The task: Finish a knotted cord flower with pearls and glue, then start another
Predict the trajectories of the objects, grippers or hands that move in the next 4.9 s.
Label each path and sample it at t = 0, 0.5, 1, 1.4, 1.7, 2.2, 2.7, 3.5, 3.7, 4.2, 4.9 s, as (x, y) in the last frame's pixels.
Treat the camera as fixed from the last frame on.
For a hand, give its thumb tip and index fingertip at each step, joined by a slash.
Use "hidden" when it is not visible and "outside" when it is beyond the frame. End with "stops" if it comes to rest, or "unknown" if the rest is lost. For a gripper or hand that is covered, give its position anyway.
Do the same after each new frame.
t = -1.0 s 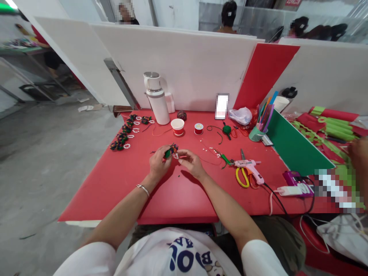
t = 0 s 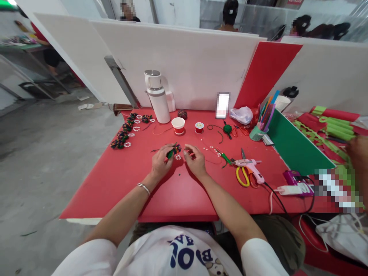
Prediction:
right hand: (184, 152)/(183, 146) (179, 157)/(179, 148) (180, 156)/(179, 150) stops

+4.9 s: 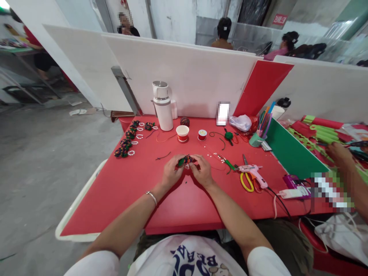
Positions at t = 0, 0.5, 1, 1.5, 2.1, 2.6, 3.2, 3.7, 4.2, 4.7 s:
knotted cord flower with green leaves and pearl loop: (186, 161) (186, 161) (186, 161) (186, 161) (186, 161) (187, 161) (189, 165) (188, 165) (188, 164) (193, 168)
left hand: (183, 163)/(185, 158) (183, 162)/(185, 158) (183, 162)/(185, 158) (183, 162)/(185, 158) (183, 162)/(185, 158) (183, 162)/(184, 158) (185, 167)/(186, 162) (185, 167)/(186, 162) (185, 167)/(186, 161) (188, 171)/(191, 165)
right hand: (190, 163)/(189, 156) (190, 163)/(189, 156) (190, 163)/(189, 156) (190, 163)/(189, 156) (190, 163)/(188, 155) (198, 164)/(196, 156) (202, 170)/(198, 166) (200, 168)/(199, 164) (196, 164)/(196, 163) (202, 161)/(204, 160)

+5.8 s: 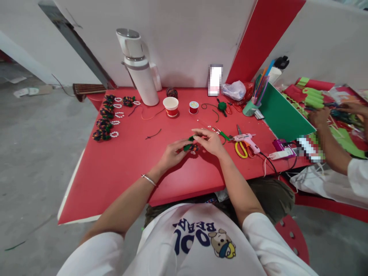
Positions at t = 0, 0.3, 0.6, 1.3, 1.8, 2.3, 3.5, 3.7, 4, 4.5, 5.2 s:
knotted cord flower with green leaves and pearl loop: (192, 146) (190, 144) (191, 145) (192, 145) (191, 144) (191, 145) (189, 142) (189, 142) (187, 141) stops
pink hot glue gun: (247, 140) (247, 140) (247, 140) (247, 140) (247, 140) (247, 140) (247, 140) (247, 140) (247, 140) (247, 140) (233, 135)
left hand: (190, 148)/(194, 143) (189, 147)/(191, 141) (191, 148)/(193, 143) (191, 147)/(193, 143) (191, 147)/(190, 142) (192, 148)/(192, 143) (189, 144)/(188, 138) (188, 143)/(189, 138) (185, 142)/(187, 138) (178, 146)/(185, 139) (179, 146)/(182, 143)
right hand: (194, 137)/(190, 131) (197, 135)/(195, 129) (193, 139)/(192, 131) (193, 138)/(192, 135) (195, 139)/(193, 132) (196, 135)/(195, 133) (198, 134)/(197, 133) (198, 136)/(197, 133) (240, 141)/(238, 132) (253, 149)/(252, 144) (220, 146)/(228, 143)

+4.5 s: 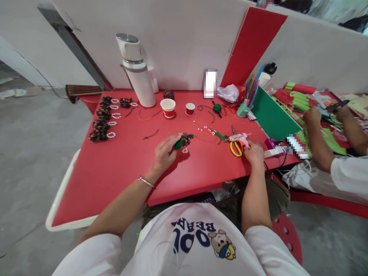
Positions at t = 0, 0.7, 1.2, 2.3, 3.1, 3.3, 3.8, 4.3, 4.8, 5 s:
pink hot glue gun: (241, 140) (227, 133) (204, 130) (193, 133) (194, 129) (194, 128) (198, 127) (193, 129) stops
right hand: (247, 148)/(246, 143) (216, 144)/(224, 141) (196, 142)/(199, 140) (189, 144)/(193, 142) (188, 140)/(192, 137) (187, 139)/(192, 137) (189, 139)/(193, 138) (189, 142)/(191, 139) (185, 139)/(189, 136) (184, 141)/(190, 139)

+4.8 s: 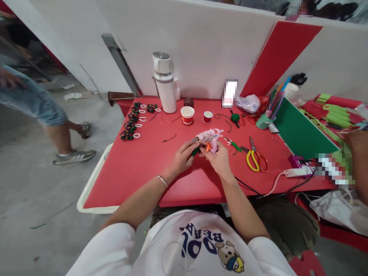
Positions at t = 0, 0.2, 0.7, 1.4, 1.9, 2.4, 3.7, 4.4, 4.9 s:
pink hot glue gun: (210, 138) (210, 140) (210, 146) (228, 136) (214, 138) (210, 139) (212, 142) stops
right hand: (201, 147)/(204, 145) (200, 149)/(205, 147) (204, 154)/(208, 152) (227, 142)/(232, 138) (205, 151)/(211, 145) (201, 150)/(204, 145) (203, 151)/(205, 149) (203, 152)/(204, 149) (205, 151)/(208, 146)

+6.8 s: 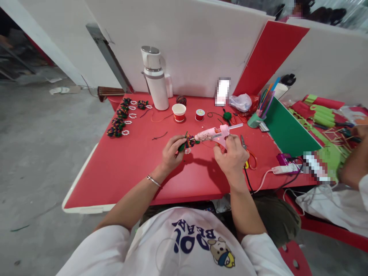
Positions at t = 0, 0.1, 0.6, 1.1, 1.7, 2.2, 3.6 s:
pink hot glue gun: (217, 135) (216, 135) (216, 135) (217, 135) (217, 136) (219, 137) (245, 142)
right hand: (220, 143)/(222, 137) (220, 143)/(222, 137) (221, 143)/(222, 137) (222, 144)/(223, 138) (223, 144)/(223, 138) (221, 145)/(225, 138) (244, 145)/(251, 142)

